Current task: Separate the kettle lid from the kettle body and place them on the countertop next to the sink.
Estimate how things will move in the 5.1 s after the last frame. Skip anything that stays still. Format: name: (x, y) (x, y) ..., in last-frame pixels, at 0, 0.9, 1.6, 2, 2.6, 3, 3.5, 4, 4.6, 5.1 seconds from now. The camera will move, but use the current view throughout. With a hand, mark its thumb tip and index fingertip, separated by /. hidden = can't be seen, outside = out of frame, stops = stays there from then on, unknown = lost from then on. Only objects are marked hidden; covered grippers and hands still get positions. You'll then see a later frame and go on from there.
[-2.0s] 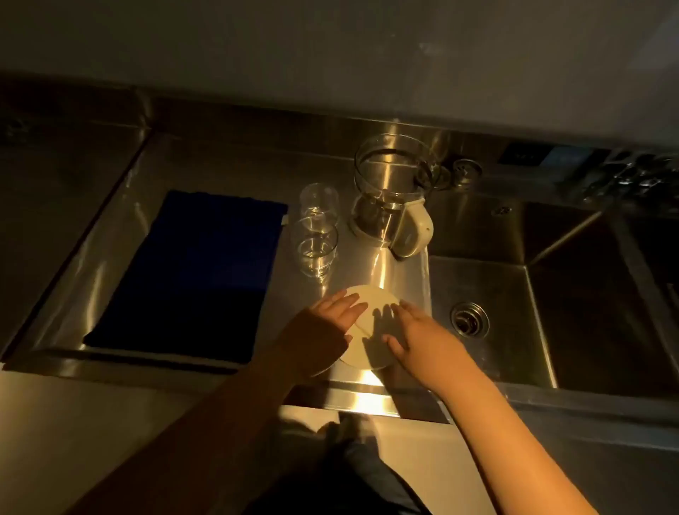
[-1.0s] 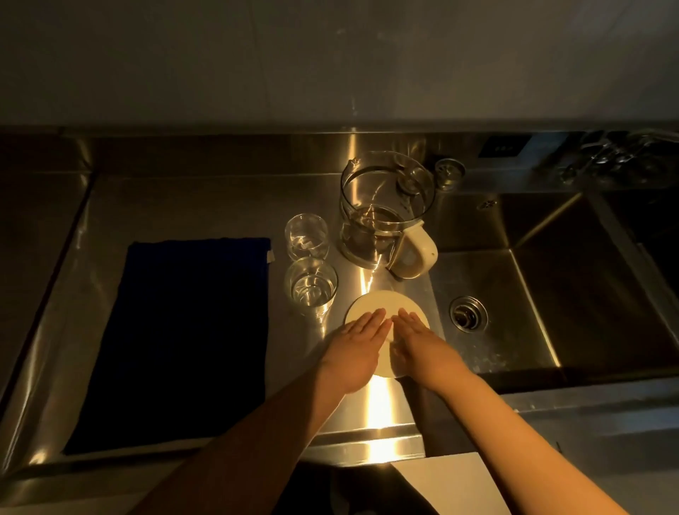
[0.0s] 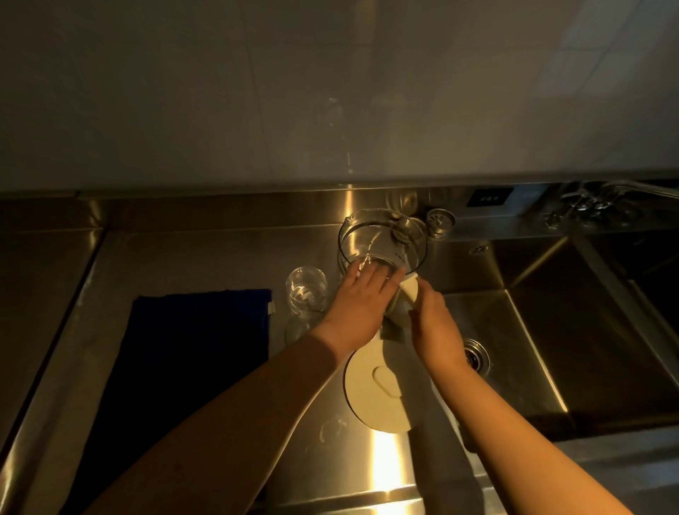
glass kettle with cream handle and base: (380, 261) (393, 263) (370, 214) (256, 206) (151, 287) (165, 328) (168, 349) (169, 351) (178, 350) (169, 344)
left hand: (380, 303)/(403, 260) (416, 297)/(434, 261) (399, 239)/(421, 200) (277, 225)/(296, 178) (145, 296)/(158, 248) (160, 326)/(164, 277) (172, 346)/(181, 300) (173, 346)/(192, 315) (166, 326)/(175, 296) (161, 332)/(165, 289)
right hand: (406, 321)/(416, 277) (423, 305)/(443, 269) (415, 258)/(432, 216) (298, 254)/(307, 204) (153, 313)/(149, 272) (163, 339)/(154, 300) (169, 351)/(168, 310) (195, 352)/(197, 326) (187, 334)/(174, 301) (170, 324)/(171, 286)

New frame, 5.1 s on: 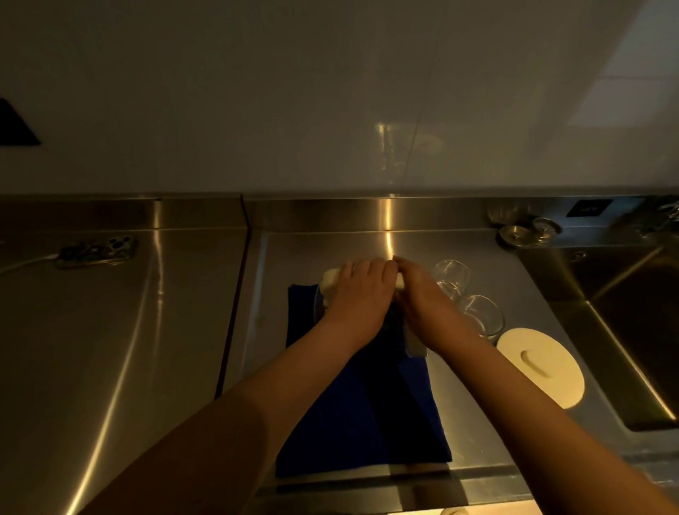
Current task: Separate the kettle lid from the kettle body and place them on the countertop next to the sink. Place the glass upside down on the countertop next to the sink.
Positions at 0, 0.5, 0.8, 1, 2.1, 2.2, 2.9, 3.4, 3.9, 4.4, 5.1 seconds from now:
glass kettle with cream handle and base: (373, 312) (357, 307) (358, 306) (360, 304) (377, 289) (377, 289) (377, 279) stops
left hand: (381, 297)/(389, 260) (377, 312)/(395, 255) (380, 314)/(399, 263) (385, 310)/(405, 263) (344, 287)/(351, 260) (342, 284)/(348, 259) (339, 278)/(343, 257) (382, 281)/(385, 258) (427, 302)/(424, 262) (473, 277)/(471, 248) (467, 277)/(457, 259)
right hand: (388, 292)/(386, 260) (363, 334)/(398, 253) (367, 327)/(401, 272) (372, 321)/(401, 273) (368, 312)/(396, 245) (367, 307)/(394, 243) (364, 297)/(375, 247) (375, 291)/(383, 252) (423, 315)/(435, 265) (487, 322)/(488, 275) (500, 301)/(496, 267)

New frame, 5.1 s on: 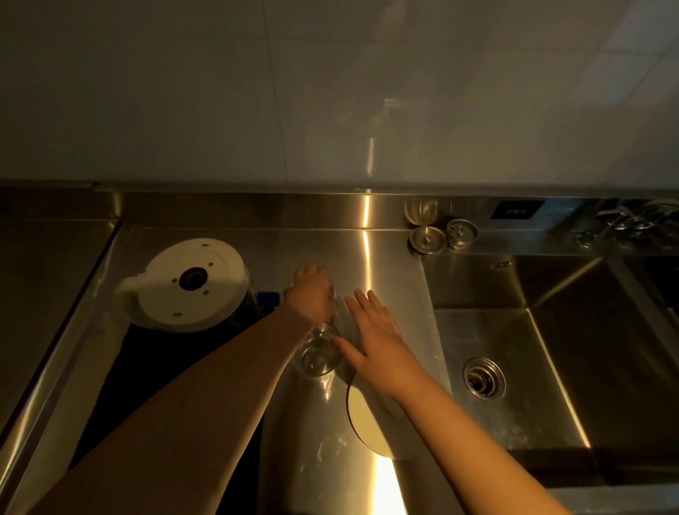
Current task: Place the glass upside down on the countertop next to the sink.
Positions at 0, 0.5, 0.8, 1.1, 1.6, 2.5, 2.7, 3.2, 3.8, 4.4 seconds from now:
small clear drinking glass: (316, 298) (339, 279) (289, 317) (208, 362) (157, 403) (157, 430) (158, 425) (164, 426) (153, 420) (143, 414)
left hand: (332, 294)/(327, 271) (354, 284)/(344, 230) (303, 330)/(287, 262) (208, 388)/(193, 309) (149, 444)/(152, 354) (148, 464)/(150, 388) (152, 458)/(150, 381) (152, 453)/(140, 385) (147, 439)/(142, 380) (217, 414)/(221, 358)
right hand: (333, 334)/(345, 289) (337, 322)/(361, 259) (273, 355)/(293, 274) (194, 405)/(197, 320) (144, 444)/(134, 376) (134, 461)/(136, 398) (134, 461)/(133, 394) (138, 459)/(140, 401) (147, 443)/(134, 396) (229, 432)/(223, 390)

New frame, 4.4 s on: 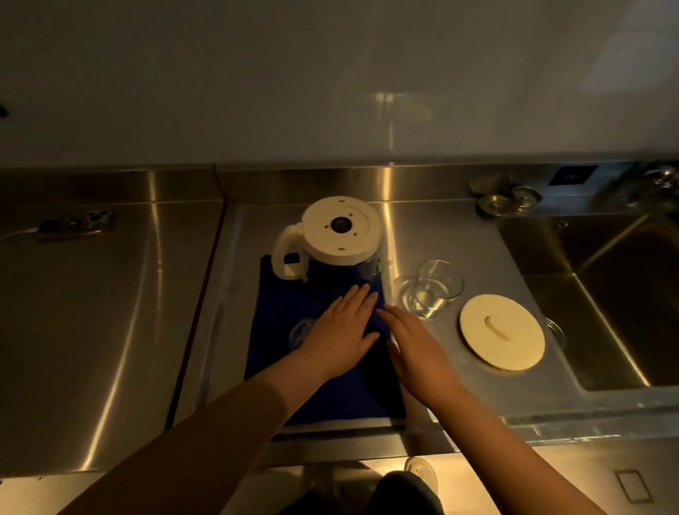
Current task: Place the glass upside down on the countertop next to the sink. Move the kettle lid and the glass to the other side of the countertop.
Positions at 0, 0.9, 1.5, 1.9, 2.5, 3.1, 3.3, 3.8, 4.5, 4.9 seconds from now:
round cream kettle lid: (502, 331) (503, 331) (509, 329) (504, 332) (356, 411) (76, 489) outside outside outside outside
clear glass cup: (434, 287) (433, 285) (447, 288) (431, 291) (229, 408) outside outside outside outside outside
left hand: (379, 327)/(374, 285) (437, 302)/(440, 284) (452, 296)/(452, 298) (436, 318)/(441, 302) (239, 443)/(247, 409) outside outside outside outside outside
right hand: (385, 344)/(379, 310) (504, 335)/(496, 313) (507, 341)/(499, 314) (503, 343)/(496, 315) (357, 434)/(351, 392) (70, 503)/(75, 464) outside outside outside outside

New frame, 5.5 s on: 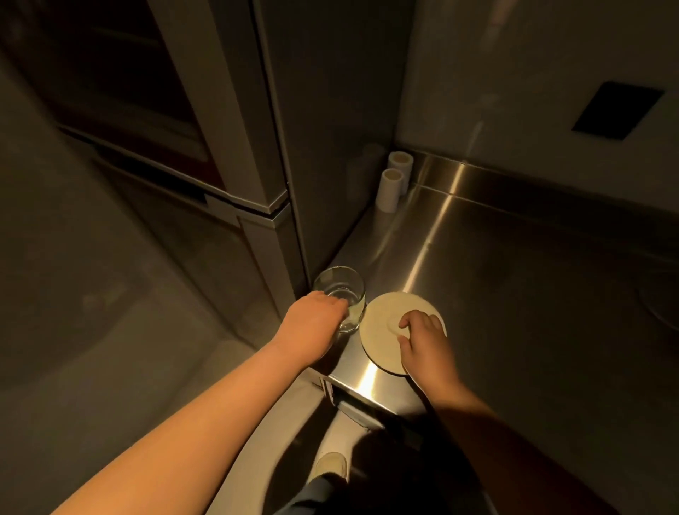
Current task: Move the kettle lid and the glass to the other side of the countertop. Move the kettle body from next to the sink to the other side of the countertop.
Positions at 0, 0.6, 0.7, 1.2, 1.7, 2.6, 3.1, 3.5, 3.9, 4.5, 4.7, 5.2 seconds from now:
round cream kettle lid: (402, 332) (397, 335) (397, 335) (399, 337) (454, 352) (460, 354) (460, 354) (460, 354) hidden hidden hidden hidden
clear glass cup: (339, 297) (340, 294) (341, 293) (347, 293) (401, 287) (401, 291) (401, 291) (401, 291) hidden hidden hidden hidden
left hand: (341, 314)/(348, 303) (333, 309)/(342, 301) (335, 308)/(343, 300) (329, 310)/(342, 307) (381, 301)/(399, 293) (451, 362)/(476, 329) (602, 503)/(617, 470) outside outside outside outside outside
right hand: (402, 335)/(401, 324) (399, 335)/(398, 324) (399, 336)/(397, 324) (402, 339)/(400, 328) (454, 355)/(456, 343) (489, 388)/(492, 374) outside/(646, 514) outside outside outside outside outside

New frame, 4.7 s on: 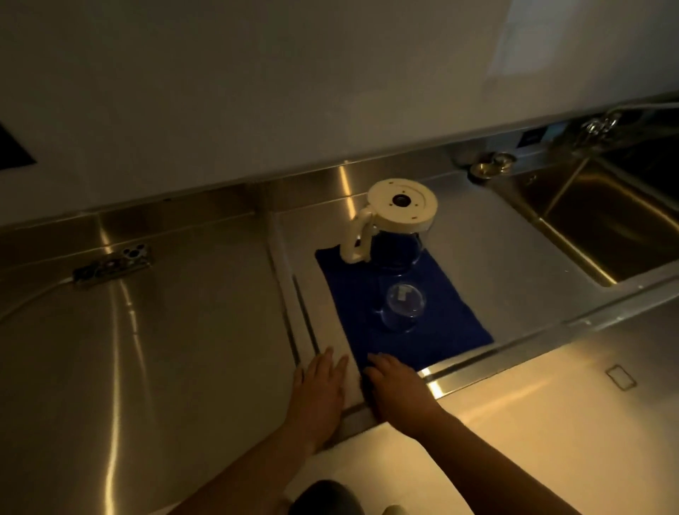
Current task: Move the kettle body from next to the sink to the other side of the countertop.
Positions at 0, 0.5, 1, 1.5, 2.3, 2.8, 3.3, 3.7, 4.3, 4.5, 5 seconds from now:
small clear drinking glass: (402, 306) (402, 306) (402, 306) (403, 308) (405, 313) (390, 341) (422, 317) (428, 310) (412, 307) stops
left hand: (342, 384)/(343, 350) (391, 357)/(384, 329) (396, 356)/(383, 327) (421, 300)/(416, 265) (412, 321)/(397, 286) (396, 356)/(377, 318) (410, 332)/(403, 288) (420, 318)/(412, 280) (407, 317)/(392, 276) stops
right hand: (369, 387)/(359, 364) (437, 348)/(423, 327) (469, 350)/(447, 329) (427, 312)/(413, 282) (404, 331)/(390, 291) (393, 351)/(371, 315) (420, 332)/(406, 290) (426, 332)/(410, 287) (412, 323)/(399, 278) (409, 316)/(397, 282) (410, 315)/(395, 295)

